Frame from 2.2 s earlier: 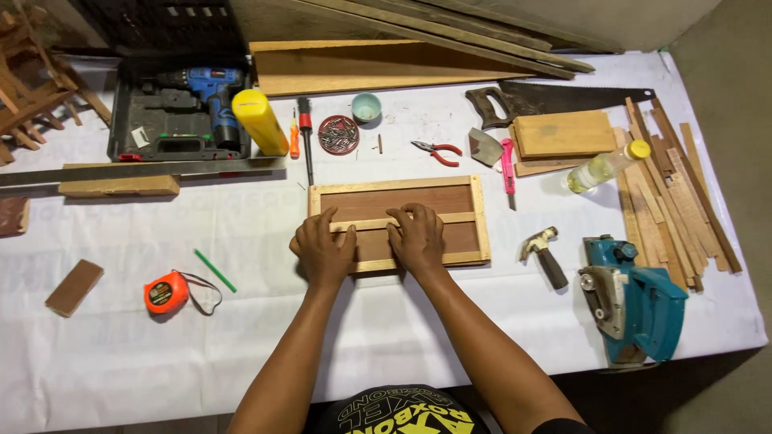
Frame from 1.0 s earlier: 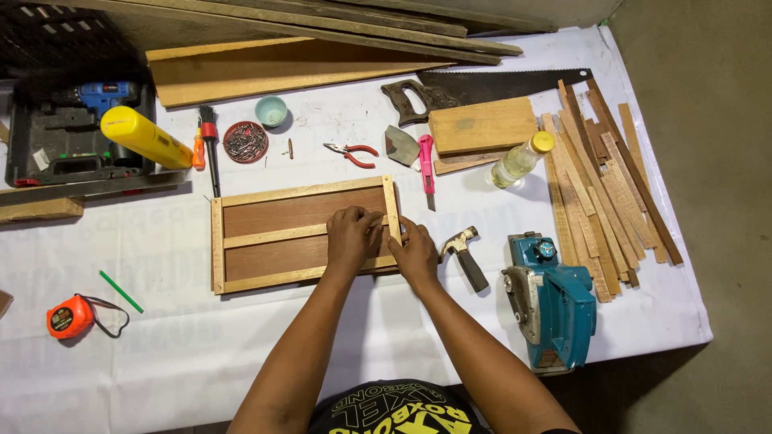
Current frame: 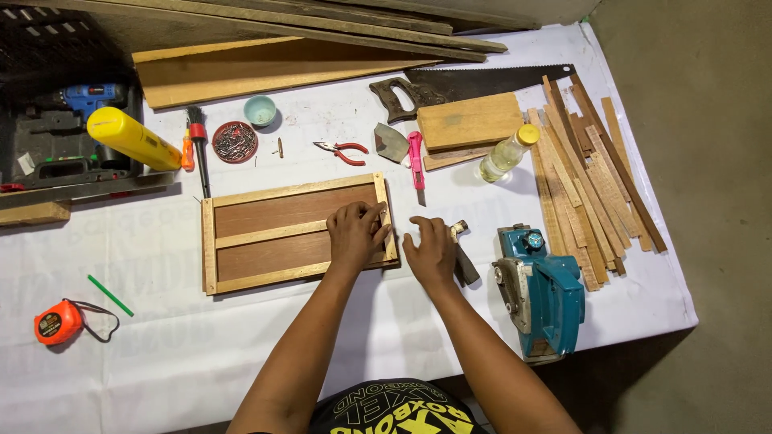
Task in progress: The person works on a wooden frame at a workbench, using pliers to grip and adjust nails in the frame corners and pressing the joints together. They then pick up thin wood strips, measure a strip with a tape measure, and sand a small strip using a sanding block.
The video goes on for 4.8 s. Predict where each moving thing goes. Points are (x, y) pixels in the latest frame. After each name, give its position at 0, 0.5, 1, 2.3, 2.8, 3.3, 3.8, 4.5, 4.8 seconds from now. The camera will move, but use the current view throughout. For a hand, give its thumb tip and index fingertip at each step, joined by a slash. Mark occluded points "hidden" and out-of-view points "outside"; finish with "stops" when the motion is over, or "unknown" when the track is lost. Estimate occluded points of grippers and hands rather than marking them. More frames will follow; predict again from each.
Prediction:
claw hammer with black grip: (461, 251) (456, 250) (436, 245) (433, 237) (446, 240) stops
left hand: (389, 229)/(382, 207) (392, 230)/(382, 206) (392, 232)/(383, 206) (407, 243)/(396, 212) (341, 254)/(334, 231) (201, 257)/(204, 245) (208, 257)/(211, 244) (214, 257)/(215, 245) (206, 236)/(208, 226)
right hand: (406, 238)/(413, 220) (433, 259)/(453, 223) (431, 243)/(438, 229) (425, 244)/(437, 225) (351, 246)/(359, 222) (231, 258)/(233, 242) (228, 254)/(230, 239) (228, 250)/(233, 238) (231, 237)/(230, 221)

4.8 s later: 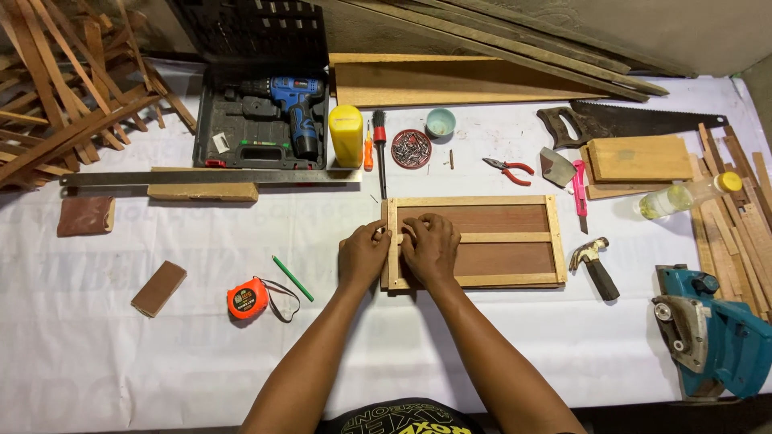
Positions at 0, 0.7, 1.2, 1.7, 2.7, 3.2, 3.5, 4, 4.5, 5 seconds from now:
left hand: (390, 233)/(385, 224) (408, 153)/(409, 149) (407, 154)/(407, 148) (394, 199)/(392, 199) (386, 251)/(380, 240) (384, 250)/(379, 239) (381, 249)/(379, 239) (385, 250)/(378, 239) (385, 246)/(378, 238) (403, 238)/(398, 223)
right hand: (407, 237)/(407, 222) (413, 157)/(416, 153) (412, 153)/(416, 151) (403, 202)/(401, 201) (387, 242)/(392, 239) (388, 247)/(391, 245) (390, 250)/(389, 243) (387, 245)/(390, 239) (386, 245)/(388, 240) (419, 244)/(424, 234)

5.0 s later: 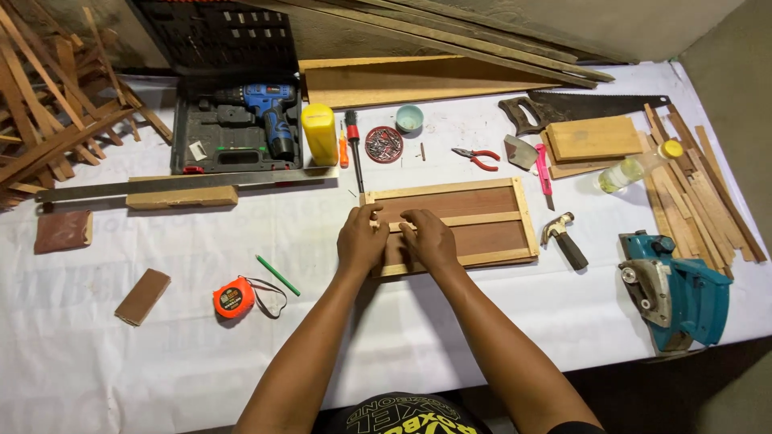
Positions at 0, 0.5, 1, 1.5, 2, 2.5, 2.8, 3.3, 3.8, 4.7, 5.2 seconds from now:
claw hammer with black grip: (564, 240) (564, 240) (561, 238) (562, 225) (492, 220) (396, 234) (398, 235) (392, 239) (396, 230) (398, 231) (397, 237)
left hand: (385, 223)/(379, 209) (516, 228)/(513, 222) (549, 235)/(547, 227) (560, 229)/(565, 215) (494, 218)/(488, 206) (372, 228)/(378, 212) (377, 238)/(372, 228) (372, 237)/(370, 234) (376, 235)/(373, 235) (379, 246)/(371, 227) (382, 246)/(372, 228)
right hand: (402, 226)/(405, 217) (520, 236)/(522, 224) (560, 252)/(559, 235) (558, 241)/(567, 218) (488, 231)/(495, 209) (394, 241)/(396, 221) (395, 242)/(400, 230) (389, 247)/(394, 231) (391, 242)/(397, 226) (394, 243)/(398, 226) (395, 245)/(399, 237)

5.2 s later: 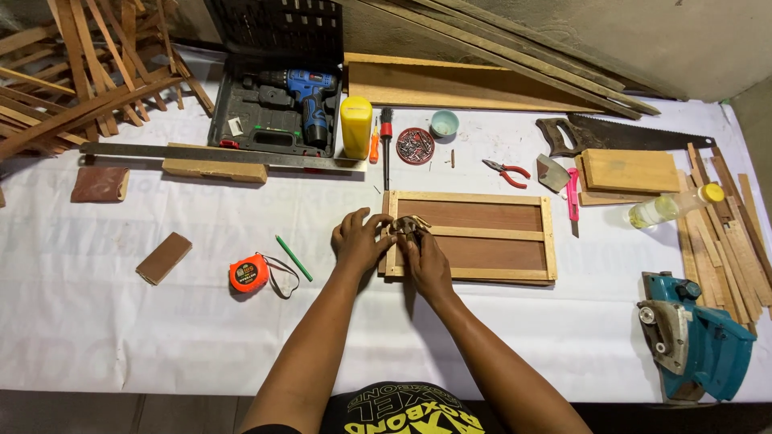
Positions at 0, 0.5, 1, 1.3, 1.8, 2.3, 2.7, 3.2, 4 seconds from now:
claw hammer with black grip: (413, 234) (410, 233) (423, 230) (424, 230) (475, 240) (574, 265) (581, 269) (584, 270) (574, 278)
left hand: (396, 241)/(389, 222) (394, 240)/(388, 220) (395, 241)/(388, 221) (396, 241)/(388, 220) (461, 249)/(460, 220) (564, 274)/(563, 247) (572, 284)/(568, 263) (574, 285)/(576, 271) (728, 263)/(724, 252)
right hand: (410, 242)/(415, 234) (407, 243)/(413, 235) (416, 239)/(420, 227) (418, 236)/(421, 231) (473, 252)/(483, 230) (567, 278)/(582, 252) (573, 285)/(581, 260) (569, 286)/(576, 265) (714, 268)/(729, 249)

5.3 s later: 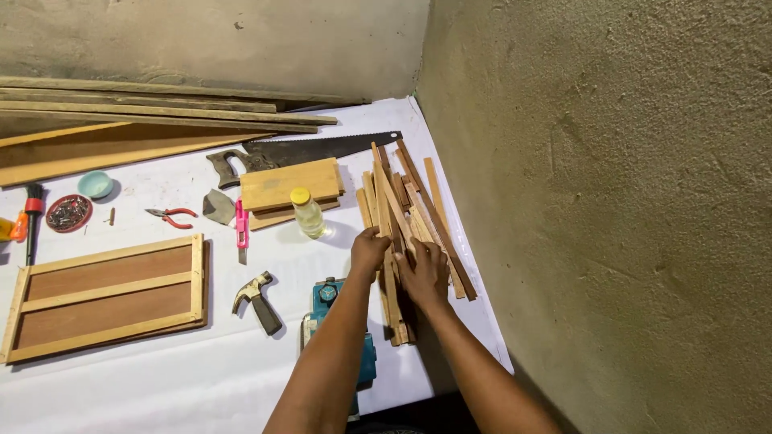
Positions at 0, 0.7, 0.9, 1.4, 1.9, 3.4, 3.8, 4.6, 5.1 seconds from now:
thin light wood strip: (394, 211) (400, 210) (403, 213) (405, 221) (393, 208) (148, 283) (145, 283) (146, 283) (118, 272)
left hand: (391, 237)/(383, 231) (400, 222)/(398, 212) (402, 221)/(402, 213) (406, 220)/(402, 212) (395, 211)/(389, 211) (137, 279)/(144, 281) (135, 281)/(129, 284) (139, 282)/(128, 286) (117, 268)/(128, 266)
right hand: (399, 257)/(411, 237) (416, 246)/(409, 240) (415, 246)/(410, 241) (417, 246)/(407, 244) (401, 247)/(406, 232) (185, 299)/(183, 282) (184, 302)/(183, 282) (184, 304)/(182, 283) (143, 311)/(158, 289)

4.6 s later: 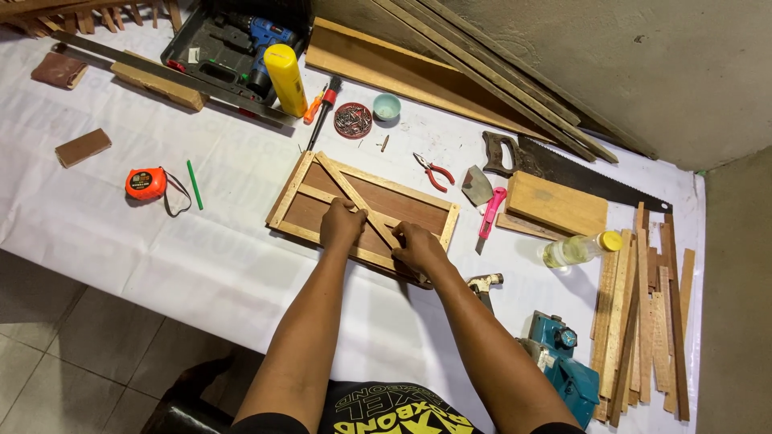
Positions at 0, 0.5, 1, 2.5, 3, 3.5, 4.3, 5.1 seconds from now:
thin light wood strip: (370, 216) (367, 199) (379, 213) (166, 162) (114, 147) (120, 154) (221, 192) (214, 209)
left hand: (366, 212)/(352, 209) (370, 194)/(368, 194) (377, 214)/(379, 202) (188, 174)/(197, 165) (139, 154)/(151, 152) (154, 167)/(162, 167) (235, 197)/(243, 195) (263, 190)/(268, 180)
right hand: (394, 253)/(396, 232) (377, 246)/(390, 231) (383, 245)/(378, 250) (177, 200)/(189, 185) (111, 180)/(126, 159) (108, 174)/(119, 158) (209, 215)/(239, 198) (240, 213)/(265, 197)

